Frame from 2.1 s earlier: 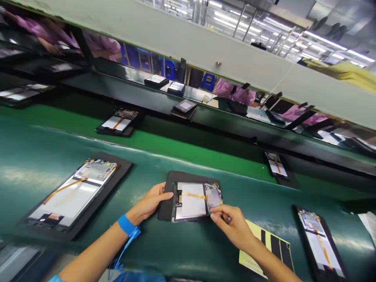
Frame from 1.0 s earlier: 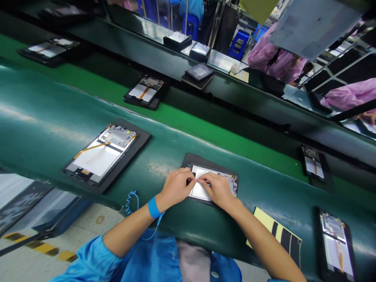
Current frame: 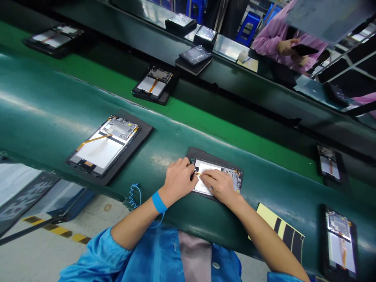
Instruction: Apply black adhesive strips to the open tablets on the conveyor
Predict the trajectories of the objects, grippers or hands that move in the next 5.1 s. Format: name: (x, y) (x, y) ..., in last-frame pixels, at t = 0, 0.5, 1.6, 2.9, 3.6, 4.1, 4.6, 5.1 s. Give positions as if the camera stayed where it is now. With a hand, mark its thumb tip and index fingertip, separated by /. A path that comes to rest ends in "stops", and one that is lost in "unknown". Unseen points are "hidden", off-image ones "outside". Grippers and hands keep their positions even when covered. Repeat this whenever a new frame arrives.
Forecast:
left hand: (193, 172)/(191, 176) (189, 181)/(191, 180) (190, 186)/(193, 182) (190, 186)/(193, 181) (198, 194)/(200, 178) (202, 197)/(201, 175) (199, 194)/(200, 174) (200, 194)/(201, 175)
right hand: (203, 178)/(200, 179) (203, 179)/(199, 179) (202, 179)/(198, 180) (203, 179)/(197, 180) (207, 180)/(201, 170) (208, 176)/(209, 165) (198, 173)/(197, 175) (201, 172)/(199, 176)

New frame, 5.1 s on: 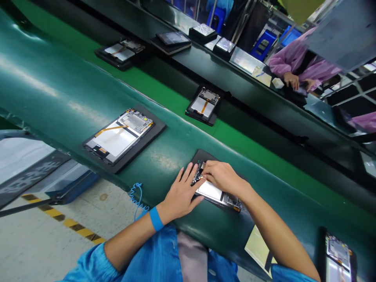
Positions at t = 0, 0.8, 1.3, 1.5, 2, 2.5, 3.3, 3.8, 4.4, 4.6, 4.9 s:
open tablet on black foam pad: (217, 186) (217, 186) (217, 186) (217, 186) (217, 186) (217, 186) (217, 186) (217, 186) (217, 186) (217, 186) (230, 182)
left hand: (202, 196)/(206, 178) (193, 187)/(202, 175) unknown
right hand: (206, 175)/(203, 178) outside/(351, 163) outside outside outside (246, 159)/(246, 162) (199, 176)/(198, 173) (199, 174)/(199, 172) (212, 171)/(210, 167) (206, 203)/(206, 182) (222, 198)/(220, 184)

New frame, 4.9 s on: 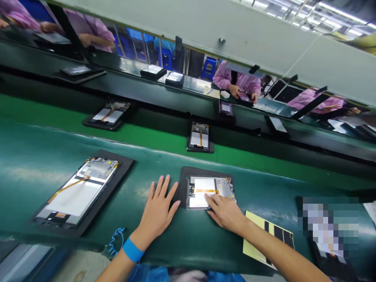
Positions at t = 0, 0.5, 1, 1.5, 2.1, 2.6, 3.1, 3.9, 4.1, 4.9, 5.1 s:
open tablet on black foam pad: (209, 192) (254, 156) (278, 160) stops
open tablet on black foam pad: (200, 136) (200, 136) (206, 139) (202, 157) (196, 192) (197, 211) stops
left hand: (176, 200)/(177, 183) (177, 197)/(179, 182) (198, 148)/(194, 145) (184, 147)/(183, 148) (179, 171)/(180, 168) (168, 188)/(170, 188) (170, 203)/(173, 202) (170, 215)/(176, 202) stops
right hand: (209, 211)/(203, 197) (251, 167)/(251, 161) (213, 147)/(217, 147) unknown

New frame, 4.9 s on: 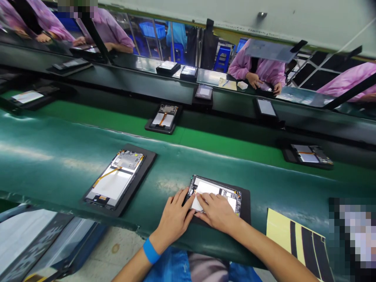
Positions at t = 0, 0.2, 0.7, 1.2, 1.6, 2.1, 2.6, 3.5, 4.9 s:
small metal tweezers: hidden hidden hidden hidden hidden (341, 125) (352, 91) (346, 92) hidden
right hand: (196, 215)/(197, 195) (196, 215)/(196, 195) (196, 221)/(196, 197) (202, 213)/(197, 196) (203, 211)/(198, 195) (312, 111)/(305, 118) outside/(365, 81) outside/(367, 79) outside/(359, 85)

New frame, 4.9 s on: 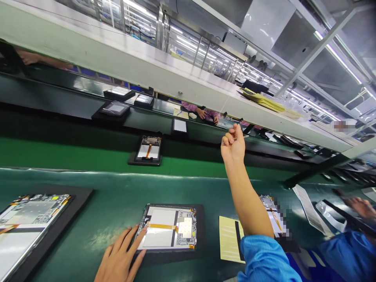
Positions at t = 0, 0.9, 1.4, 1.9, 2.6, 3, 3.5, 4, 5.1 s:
open tablet on black foam pad: (172, 227) (172, 227) (172, 227) (172, 227) (172, 227) (172, 227) (180, 217) (218, 164) (233, 162)
open tablet on black foam pad: (148, 149) (148, 149) (148, 149) (148, 149) (148, 149) (148, 149) (148, 149) (148, 149) (182, 159)
left hand: (139, 250)/(146, 228) (141, 249)/(147, 228) (143, 254)/(149, 231) (144, 255)/(149, 234) (150, 250)/(152, 226) (149, 247)/(152, 222) (139, 237)/(143, 219) (140, 237)/(144, 221) (137, 221)/(140, 212)
right hand: (239, 122)/(236, 127) (223, 133)/(224, 137) (161, 216)/(159, 219) (151, 223)/(152, 224) (149, 221)/(151, 220) (163, 216)/(161, 213) (182, 244)/(176, 221) (214, 176)/(214, 170) (179, 165)/(178, 167)

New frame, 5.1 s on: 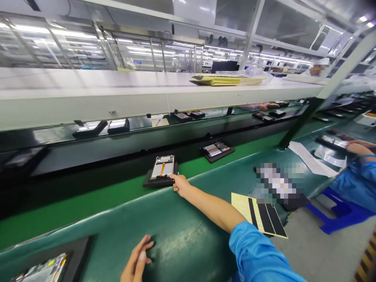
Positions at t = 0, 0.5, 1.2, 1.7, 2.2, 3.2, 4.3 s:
open tablet on black foam pad: (162, 170) (161, 213) (176, 236) (184, 234) stops
left hand: (143, 247)/(147, 235) (148, 229)/(146, 227) (142, 248)/(143, 248) (151, 252)/(151, 256) (154, 270)/(158, 251) (155, 273)/(156, 251) (151, 273)/(154, 250)
right hand: (171, 174)/(171, 176) (172, 264)/(171, 254) (171, 265)/(163, 257) (166, 266)/(160, 245) (166, 268)/(161, 248) (167, 277)/(162, 254) (160, 158)/(163, 159)

